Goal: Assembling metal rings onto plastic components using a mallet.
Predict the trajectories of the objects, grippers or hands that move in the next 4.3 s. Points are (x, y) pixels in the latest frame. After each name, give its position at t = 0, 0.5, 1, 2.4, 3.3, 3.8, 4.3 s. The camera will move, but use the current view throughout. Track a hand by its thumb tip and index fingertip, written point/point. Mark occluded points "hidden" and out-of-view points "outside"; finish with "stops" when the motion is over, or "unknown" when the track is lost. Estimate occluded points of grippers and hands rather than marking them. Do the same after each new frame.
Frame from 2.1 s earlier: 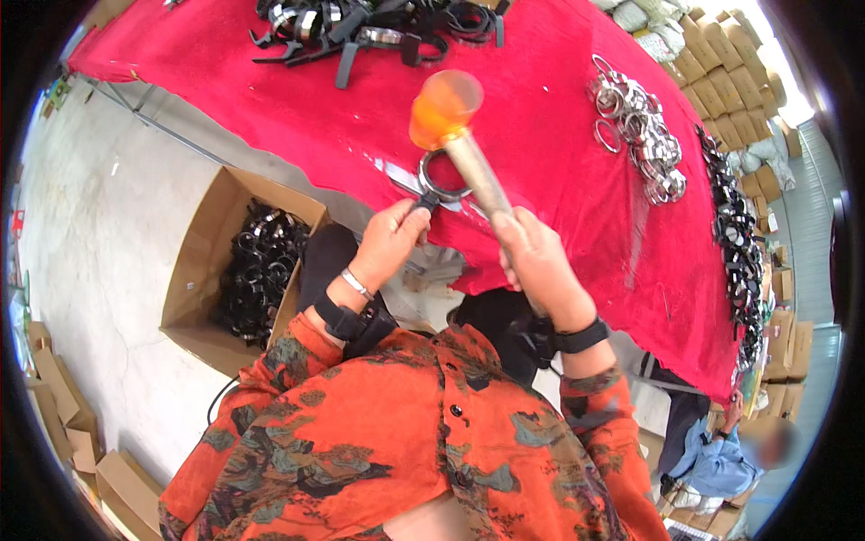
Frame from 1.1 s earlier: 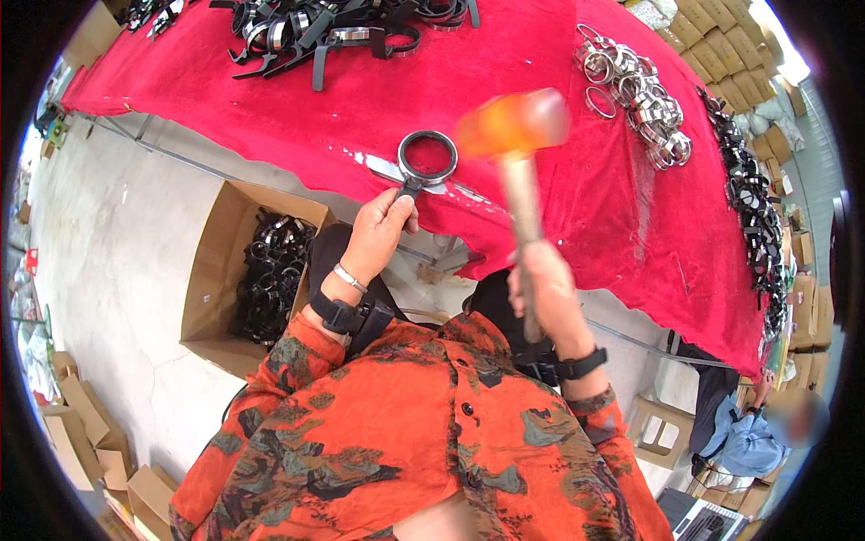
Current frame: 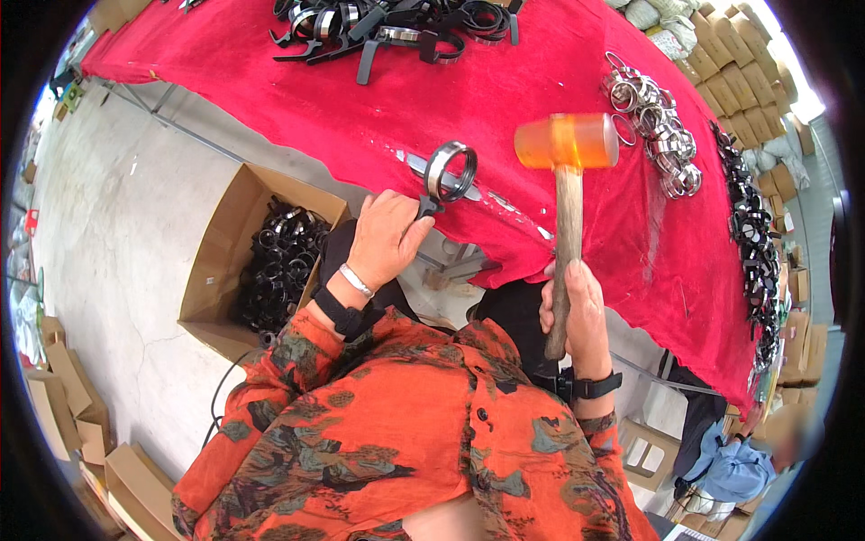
orange-headed mallet with wooden handle: (568, 192) (547, 228) (543, 202) (506, 115) (529, 207) (534, 214) (551, 190)
black plastic ring handle with metal band: (447, 176) (415, 201) (403, 193) (436, 178) hidden hidden hidden
black plastic ring handle with metal band: (441, 47) (441, 47) (441, 47) (441, 47) (441, 47) (488, 126) (438, 158)
left hand: (425, 224)/(411, 220) (404, 240)/(387, 229) (390, 240)/(398, 241) (421, 216)/(425, 235) (419, 63)/(419, 46) (452, 129)/(445, 142) (414, 192)/(420, 207)
right hand: (571, 262)/(549, 273) (552, 292)/(538, 301) (556, 274)/(536, 279) (517, 196)/(523, 221) (534, 274)/(525, 282) (541, 282)/(531, 292) (556, 275)/(544, 271)

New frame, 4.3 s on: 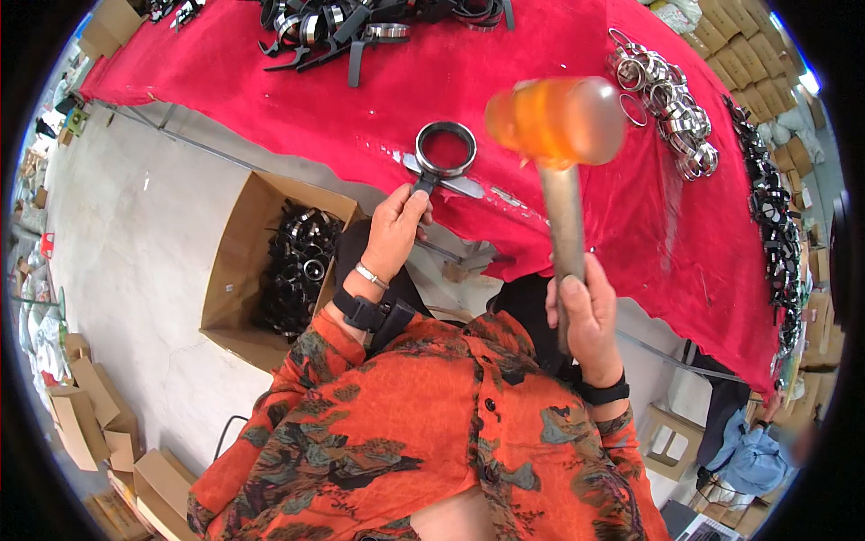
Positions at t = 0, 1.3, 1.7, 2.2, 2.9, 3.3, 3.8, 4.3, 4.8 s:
orange-headed mallet with wooden handle: (560, 183) (514, 90) (513, 122) (530, 163) (489, 195) (420, 186) (462, 107) (496, 86) (510, 136)
right hand: (567, 274)/(555, 269) (530, 192)/(534, 216) (545, 185)/(542, 210) (547, 225)/(536, 247) (511, 265)/(530, 261) (478, 247)/(506, 242) (504, 172)/(517, 199) (522, 180)/(535, 203) (535, 197)/(538, 225)

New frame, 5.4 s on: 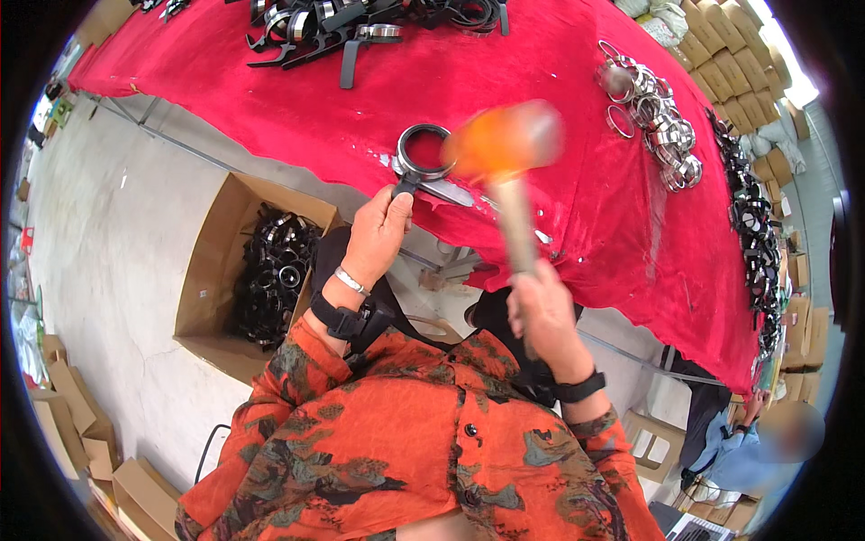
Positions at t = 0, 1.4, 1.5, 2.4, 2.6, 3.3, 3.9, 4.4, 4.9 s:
orange-headed mallet with wooden handle: (508, 189) (531, 195) (531, 200) (531, 109) (500, 133) (448, 126) (524, 172) (520, 212) (514, 204)
black plastic ring handle with metal band: (423, 157) (427, 170) (428, 173) (422, 166) (423, 164) (425, 165) (313, 197) hidden hidden
black plastic ring handle with metal band: (373, 38) (373, 38) (373, 38) (373, 38) (373, 38) (373, 38) (373, 38) (371, 43) (431, 162)
left hand: (408, 196)/(404, 216) (408, 212)/(400, 207) (406, 214)/(398, 204) (409, 203)/(413, 217) (414, 203)/(416, 216) (414, 199)/(419, 216) (295, 233)/(297, 233) (366, 59)/(367, 64) (400, 197)/(401, 213)
right hand: (526, 272)/(519, 285) (545, 260)/(525, 279) (545, 269)/(522, 287) (529, 216)/(520, 231) (510, 208)/(507, 230) (486, 202)/(504, 214) (546, 257)/(535, 272) (527, 297)/(520, 298) (527, 280)/(520, 283)

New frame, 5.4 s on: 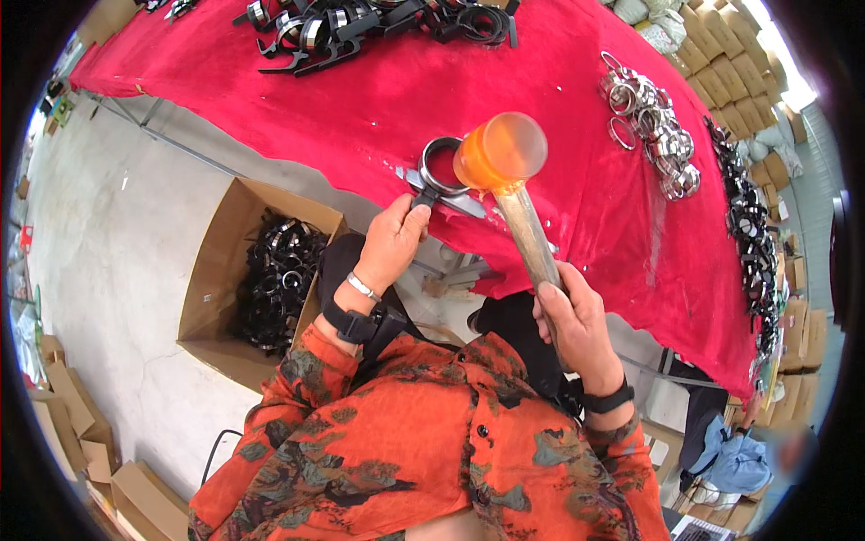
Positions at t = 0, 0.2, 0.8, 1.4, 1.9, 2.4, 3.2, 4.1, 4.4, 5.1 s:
orange-headed mallet with wooden handle: (514, 200) (495, 186) (496, 118) (530, 157) (535, 208) (490, 170) (477, 119) (514, 96) (482, 93) (519, 114)
right hand: (542, 287)/(535, 272) (520, 274)/(521, 245) (532, 184)/(525, 206) (549, 223)/(535, 240) (547, 281)/(535, 288) (520, 267)/(525, 252) (495, 232)/(524, 212) (527, 205)/(547, 187) (513, 204)/(530, 181) (518, 226)/(525, 211)

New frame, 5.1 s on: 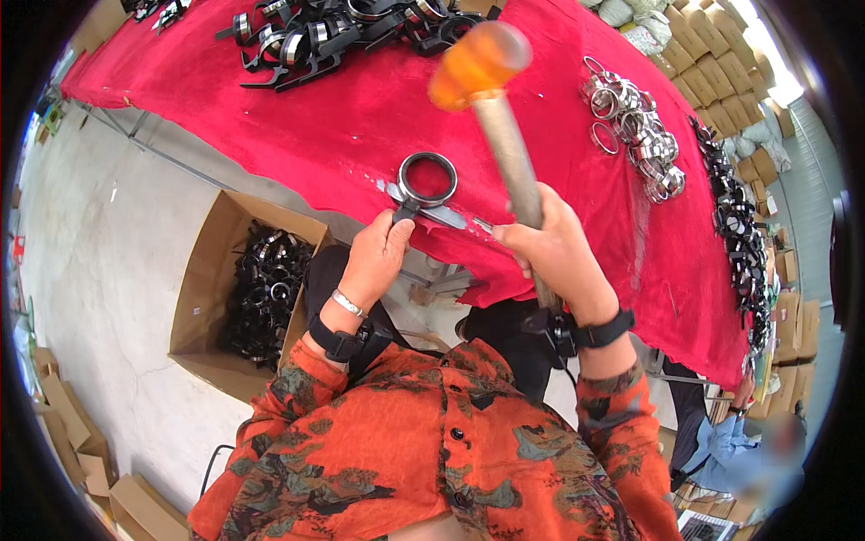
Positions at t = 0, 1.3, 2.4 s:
orange-headed mallet with wooden handle: (497, 124) (489, 249) (549, 238)
black plastic ring handle with metal band: (424, 184) (429, 177) (424, 222)
left hand: (409, 220)/(399, 233) (418, 217)/(407, 236) (409, 261)/(396, 248)
right hand: (498, 236)/(506, 221) (495, 317)/(509, 301) (522, 321)/(533, 307)

